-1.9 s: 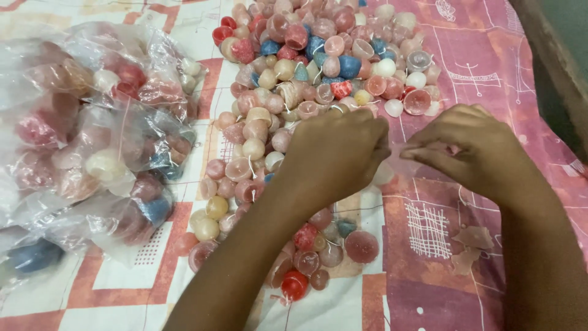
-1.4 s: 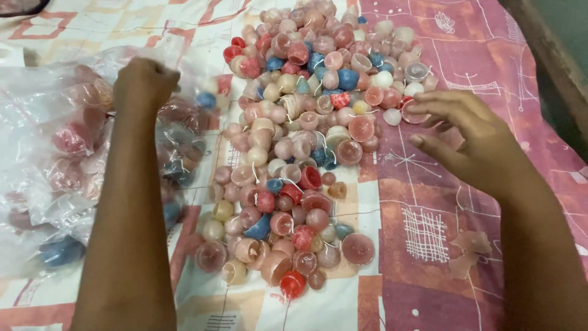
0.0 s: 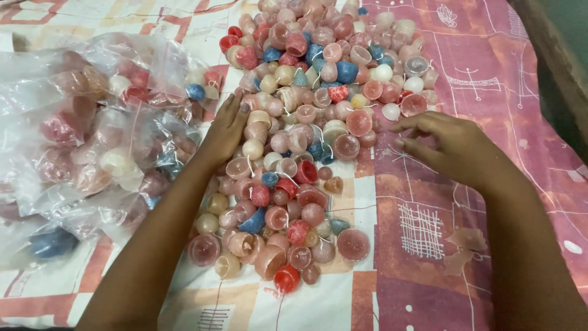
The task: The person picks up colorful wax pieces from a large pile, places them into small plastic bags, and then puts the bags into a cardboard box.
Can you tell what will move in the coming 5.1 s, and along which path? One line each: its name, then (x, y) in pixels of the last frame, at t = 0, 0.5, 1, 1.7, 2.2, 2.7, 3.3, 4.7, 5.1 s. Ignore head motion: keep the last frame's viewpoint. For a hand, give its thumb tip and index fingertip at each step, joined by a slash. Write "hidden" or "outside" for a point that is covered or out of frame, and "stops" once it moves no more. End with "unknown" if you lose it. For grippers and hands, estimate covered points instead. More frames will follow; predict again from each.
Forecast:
small clear zip bag: hidden hidden hidden hidden hidden outside (395, 186) (329, 126) (338, 128)
left hand: (245, 110)/(240, 91) (261, 108)/(252, 87) (321, 140)/(324, 114) (398, 251)/(415, 232) (410, 310)/(420, 279) (420, 303)/(437, 280) (381, 165)/(368, 174) (339, 146)/(322, 158) (327, 149)/(349, 131)
right hand: (400, 148)/(396, 130) (397, 149)/(394, 132) (452, 174)/(447, 148) outside outside outside (435, 201)/(439, 189) (351, 162)/(357, 149) (366, 149)/(372, 141)

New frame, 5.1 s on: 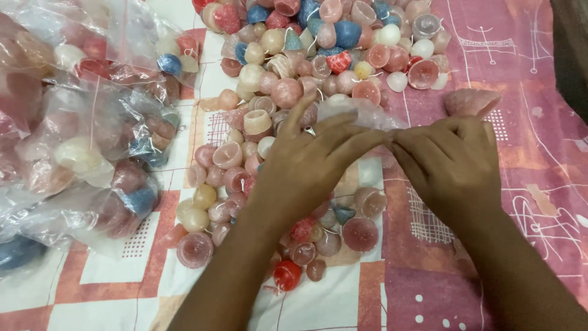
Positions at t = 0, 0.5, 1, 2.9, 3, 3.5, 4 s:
small clear zip bag: (360, 120) (361, 115) (345, 113) hidden (314, 81) (328, 110) (337, 131)
dusky pink wax cup: hidden hidden hidden hidden (350, 217) (340, 199) (353, 130)
left hand: (348, 146)/(382, 127) (335, 150)/(358, 125) (308, 127)/(332, 98) unknown
right hand: (390, 143)/(399, 135) (360, 185)/(363, 145) (396, 164)/(395, 152) (368, 157)/(359, 145) (368, 142)/(359, 129) (345, 210)/(324, 184) (346, 150)/(360, 129)

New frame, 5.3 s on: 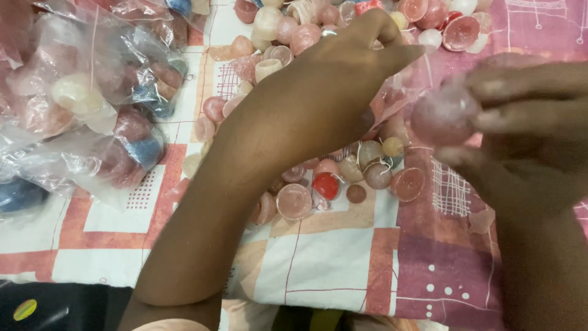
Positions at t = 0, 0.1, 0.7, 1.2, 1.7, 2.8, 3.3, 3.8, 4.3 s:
small clear zip bag: (397, 94) (391, 94) (403, 78) (400, 83) (404, 90) (429, 114) (409, 118) (421, 126) outside
bright red wax cup: (325, 185) (325, 185) (328, 182) (412, 71) (393, 88) (452, 140) (434, 136) (435, 137) outside
mauve wax cup: (444, 115) (417, 77) hidden hidden hidden (397, 137) (381, 136) (231, 48) outside
left hand: (366, 107)/(419, 48) (373, 110)/(419, 45) (362, 99)/(410, 39) (375, 107)/(421, 32) (373, 91)/(408, 60) (403, 109)/(384, 80) (422, 95)/(416, 61) (426, 103)/(414, 91) outside
right hand: (417, 178)/(434, 146) (415, 120)/(449, 94) (348, 197)/(318, 187) (412, 103)/(446, 58) (392, 133)/(408, 81) (480, 129)/(503, 111) (441, 105)/(456, 85) (441, 109)/(459, 101) (481, 83)/(520, 21)

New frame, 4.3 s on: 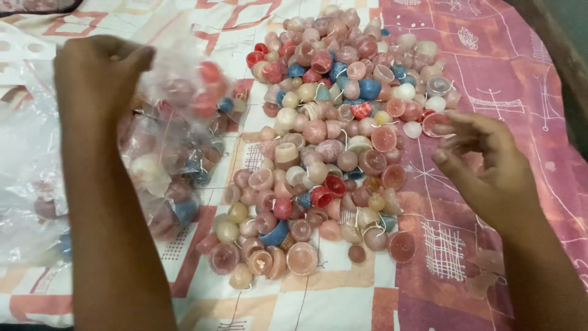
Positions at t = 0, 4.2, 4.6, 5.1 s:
small clear zip bag: (182, 78) hidden (172, 99) (172, 99)
bright red wax cup: (210, 75) hidden (174, 86) (174, 86)
left hand: (153, 60)/(146, 60) (392, 179)/(402, 169) (400, 173)/(394, 147) (389, 164)/(389, 139)
right hand: (438, 156)/(456, 116) outside (434, 126)/(435, 129) (429, 143)/(431, 142)

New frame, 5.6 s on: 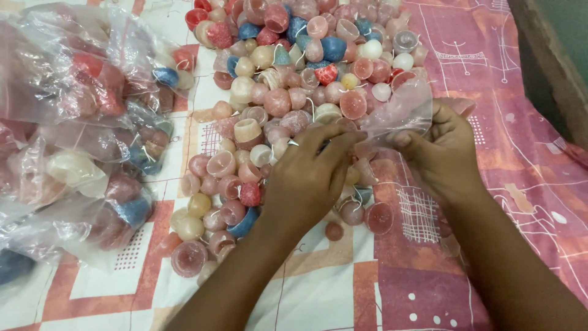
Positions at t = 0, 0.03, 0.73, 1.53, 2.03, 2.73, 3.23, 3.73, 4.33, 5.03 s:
small clear zip bag: (395, 118) (395, 118) (346, 102) (293, 89) (294, 103) (300, 123) (309, 122) (301, 130) (309, 121) (314, 125)
cream wax cup: (327, 113) (327, 113) (327, 113) (327, 113) (324, 113) (318, 113) (298, 126) hidden hidden hidden
dark red wax cup: hidden hidden hidden (295, 165) (295, 165) (295, 165) (305, 151) (316, 135) (282, 135) (285, 141)
small peach-pink wax piece: hidden hidden hidden (300, 214) (300, 214) (300, 214) (300, 214) (300, 214) (300, 214) (310, 245)
left hand: (348, 156)/(358, 136) (347, 155)/(358, 133) (351, 184)/(373, 144) (262, 118)/(275, 83) (263, 127)/(276, 90) (283, 145)/(297, 97) (283, 143)/(294, 95) (287, 149)/(302, 100) (285, 143)/(294, 95) (289, 151)/(301, 102)
right hand: (399, 131)/(403, 116) (400, 131)/(402, 114) (349, 183)/(351, 149) (363, 150)/(363, 147) (293, 169)/(285, 145) (321, 134)/(322, 113) (308, 200)/(298, 173) (326, 157)/(321, 113) (315, 235)/(312, 216) (321, 256)/(303, 229)

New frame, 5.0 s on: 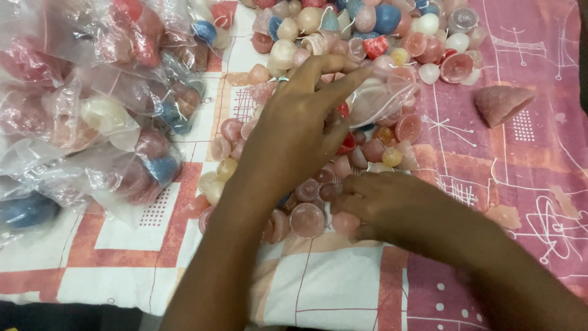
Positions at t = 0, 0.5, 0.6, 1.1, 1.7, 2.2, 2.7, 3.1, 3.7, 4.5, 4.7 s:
small clear zip bag: (379, 94) (376, 91) (374, 91) (372, 95) (359, 97) (397, 129) (401, 161) (400, 171) (386, 116) outside outside
dark red wax cup: (343, 109) (338, 105) (339, 105) hidden hidden (365, 153) (366, 170) (359, 161) (348, 143) outside outside
small peach-pink wax piece: (346, 223) (362, 92) (362, 93) (355, 94) hidden hidden hidden hidden hidden hidden hidden
left hand: (343, 121)/(371, 66) (341, 112)/(362, 59) (342, 112)/(363, 59) (342, 109)/(362, 63) (346, 113)/(363, 62) (356, 109)/(349, 102) (396, 150)/(394, 121) (396, 153)/(393, 132) (372, 90)/(355, 79) outside outside
right hand: (356, 235)/(340, 207) (415, 82)/(425, 66) (397, 93)/(403, 74) (357, 118)/(362, 92) (370, 104)/(382, 86) (432, 114)/(452, 90) (418, 152)/(422, 135) (415, 158)/(419, 143) (474, 130)/(508, 78) (429, 143)/(425, 118) (426, 142)/(419, 121)

